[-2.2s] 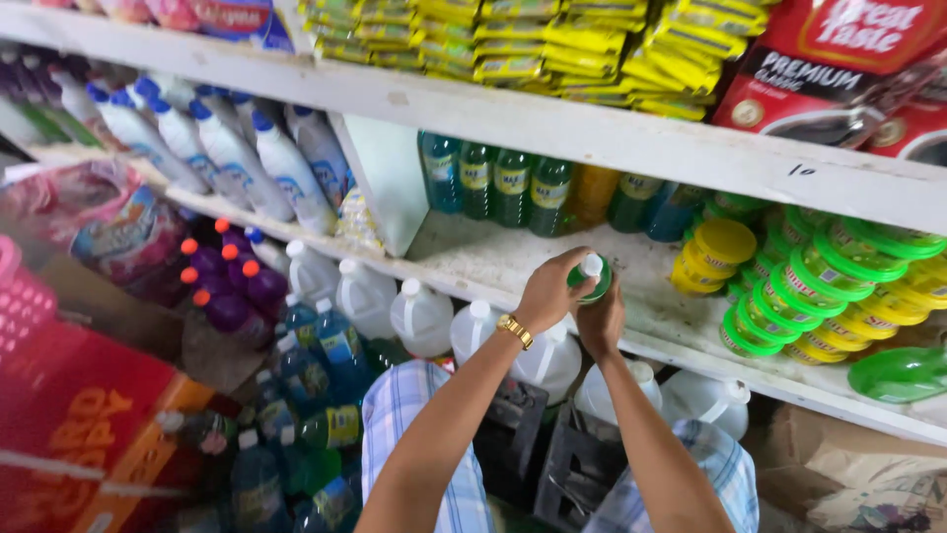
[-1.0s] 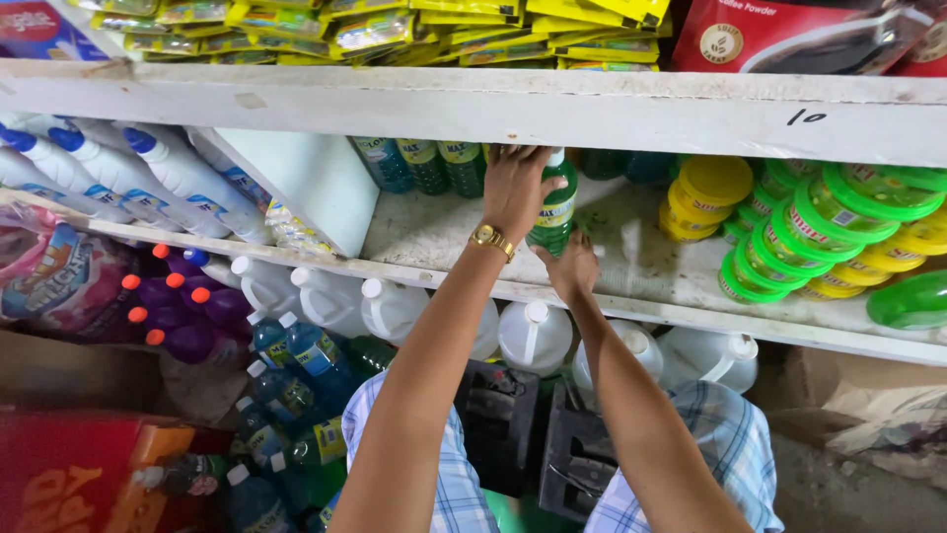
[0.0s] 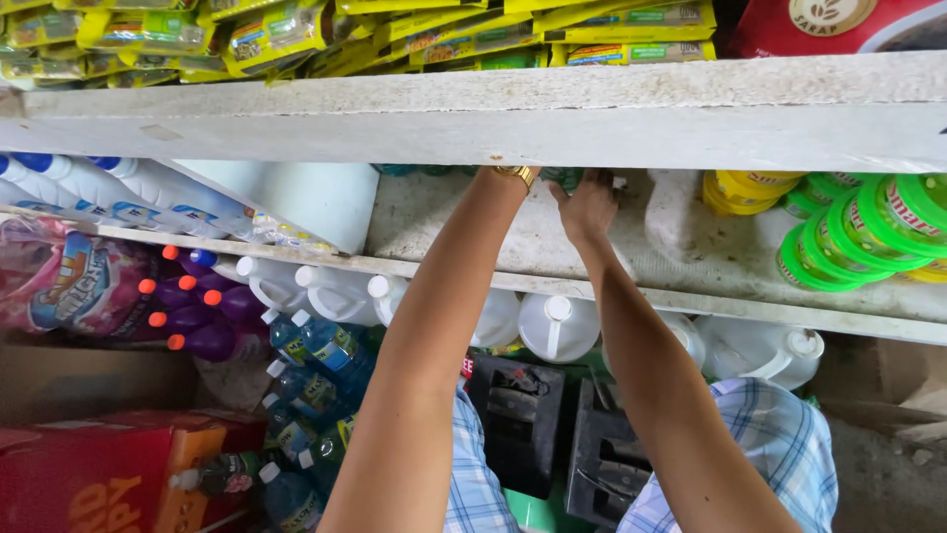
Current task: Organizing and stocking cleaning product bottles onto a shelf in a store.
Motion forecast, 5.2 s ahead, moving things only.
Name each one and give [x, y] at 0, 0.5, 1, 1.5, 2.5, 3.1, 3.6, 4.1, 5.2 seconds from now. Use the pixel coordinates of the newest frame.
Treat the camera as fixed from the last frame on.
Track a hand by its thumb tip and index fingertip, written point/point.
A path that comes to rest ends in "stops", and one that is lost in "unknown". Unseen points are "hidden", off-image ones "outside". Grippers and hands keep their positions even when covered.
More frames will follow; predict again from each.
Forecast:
green dish soap bottle with yellow label: [562, 176] [568, 171] [574, 166] [555, 155] hidden hidden hidden hidden hidden
left hand: [574, 110]/[565, 82] [565, 109]/[555, 81] [563, 79]/[553, 57] [545, 103]/[538, 85] outside outside outside outside outside
right hand: [548, 185]/[593, 161] [562, 180]/[587, 157] [578, 188]/[609, 157] [482, 334]/[482, 329] [323, 484]/[318, 487] outside/[327, 529] outside outside outside

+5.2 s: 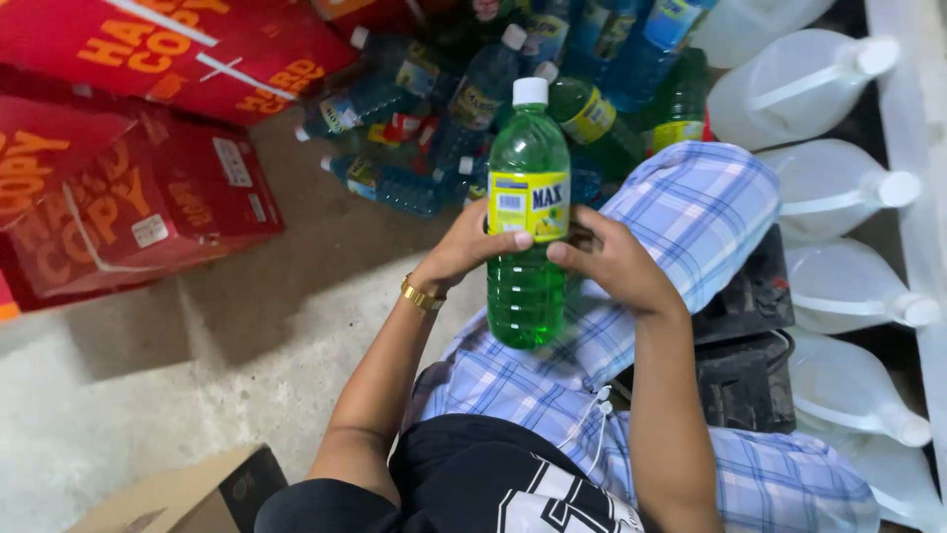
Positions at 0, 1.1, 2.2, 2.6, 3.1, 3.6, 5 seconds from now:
green dish soap bottle with yellow label: [528, 219] outside outside outside outside hidden outside
left hand: [526, 239]/[535, 209] outside outside outside outside outside outside
right hand: [553, 253]/[542, 218] [893, 442]/outside outside outside outside outside outside

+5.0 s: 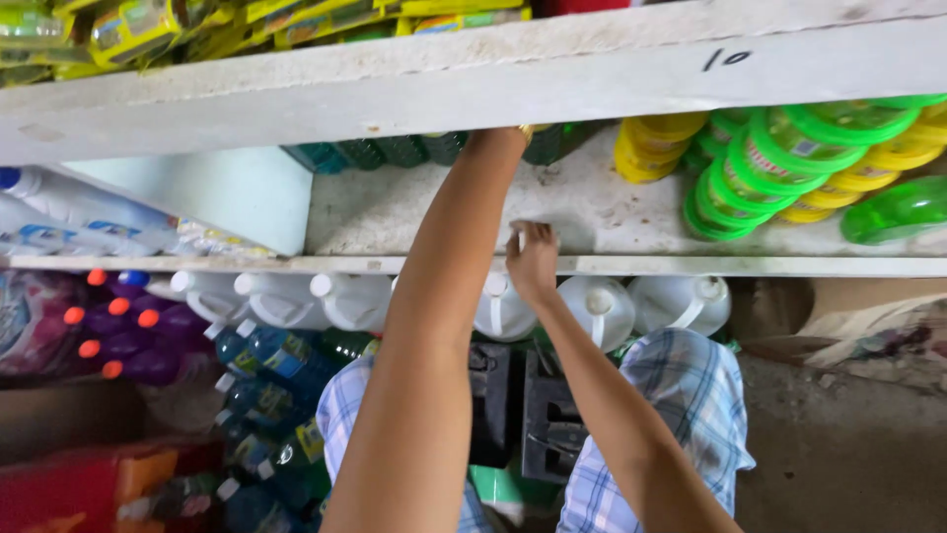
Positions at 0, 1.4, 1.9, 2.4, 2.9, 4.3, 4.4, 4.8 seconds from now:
green dish soap bottle with yellow label: [302, 447] [302, 447] [304, 492] [309, 479] [258, 521] [553, 240] [585, 218] [622, 157]
left hand: [568, 69]/[556, 36] outside outside/[310, 531] [311, 475]/[312, 474] outside [553, 320]/[531, 263] [570, 271]/[580, 239] [638, 182]/[648, 132]
right hand: [515, 235]/[514, 225] [239, 526]/[234, 529] [310, 509]/[299, 492] [306, 496]/[296, 482] [281, 517]/[253, 502] [540, 263]/[576, 222] [566, 245]/[612, 206] [606, 186]/[647, 160]

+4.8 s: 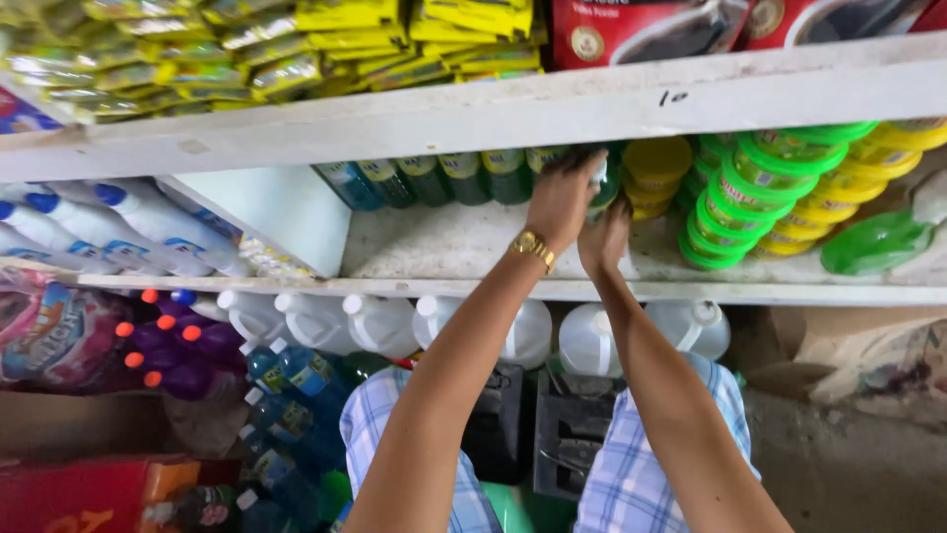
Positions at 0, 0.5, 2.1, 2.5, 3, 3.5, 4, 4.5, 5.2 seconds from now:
blue dish soap bottle with white cap: outside outside outside outside outside outside [423, 511] [388, 520] [349, 430]
left hand: [600, 192]/[605, 153] [602, 113]/[597, 106] unknown
right hand: [585, 205]/[618, 184] [581, 201]/[626, 182] [610, 235]/[615, 227] [599, 249]/[603, 243] [611, 249]/[611, 238] [279, 441]/[275, 435] [360, 499]/[359, 492] [327, 494]/[323, 485] [381, 370]/[377, 366]

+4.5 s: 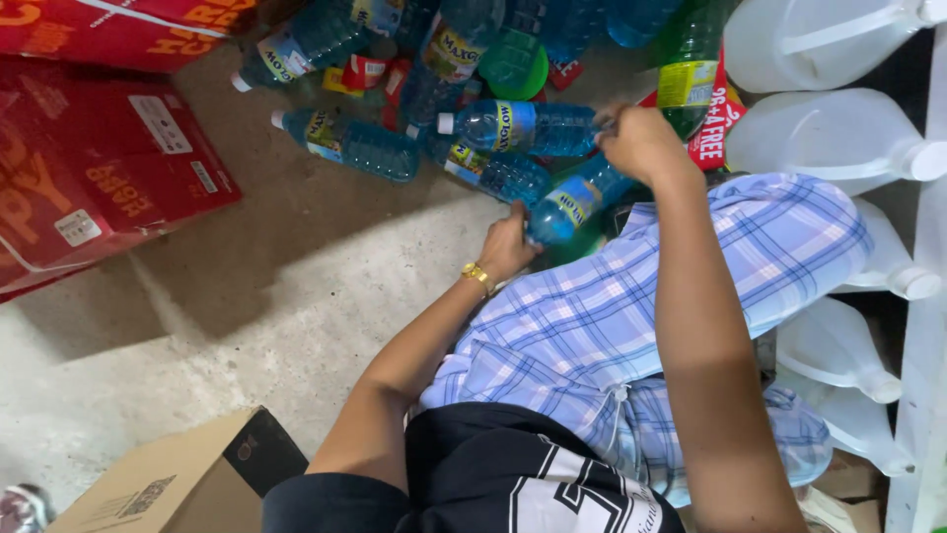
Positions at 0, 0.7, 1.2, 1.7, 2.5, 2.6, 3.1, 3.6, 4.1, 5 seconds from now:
blue dish soap bottle with white cap: [574, 204] [680, 103] [670, 114] [705, 73] outside outside outside outside outside outside
left hand: [540, 245]/[525, 215] [680, 96]/[684, 54] [635, 110]/[648, 67] [692, 101]/[719, 53] outside outside outside outside outside outside
right hand: [602, 139]/[601, 122] outside/[946, 191] [889, 255]/[884, 238] [778, 214]/[777, 197] outside outside outside outside outside outside

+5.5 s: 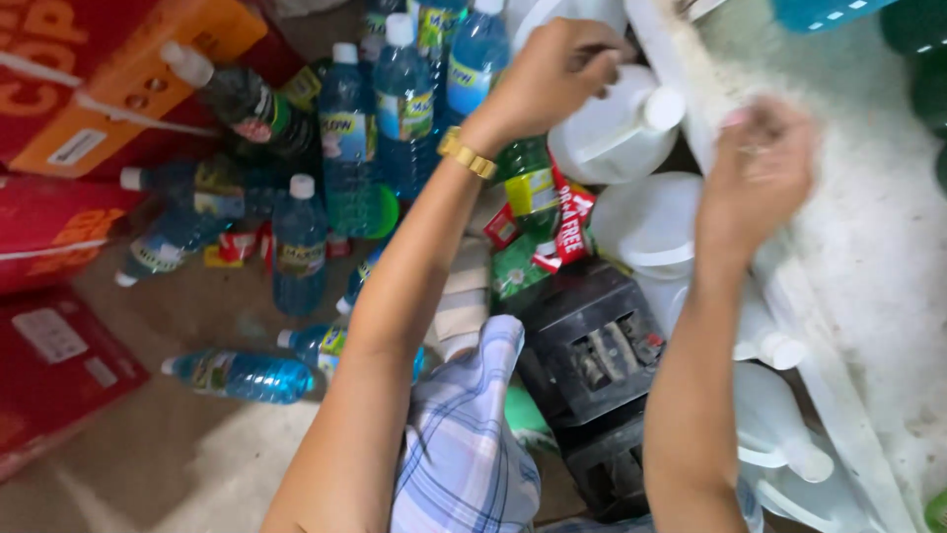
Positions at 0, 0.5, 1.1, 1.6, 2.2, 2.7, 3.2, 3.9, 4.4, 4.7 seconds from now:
blue dish soap bottle with white cap: [475, 71] [475, 71] [475, 72] [456, 90] [590, 93] outside outside outside outside outside
left hand: [619, 61]/[626, 62] [488, 141]/[459, 101] [502, 126]/[451, 92] [493, 128]/[471, 104] [572, 181]/[575, 102] [863, 183]/[901, 76] [824, 175]/[865, 73] [799, 165]/[850, 68] [797, 175]/[857, 68] [781, 169]/[848, 73]
right hand: [735, 115]/[756, 102] [517, 124]/[523, 99] [509, 121]/[506, 91] [503, 130]/[504, 97] [543, 202]/[592, 125] [850, 142]/outside [878, 89]/outside [845, 101]/[892, 123] [854, 99]/[892, 115] [845, 106]/[894, 112]

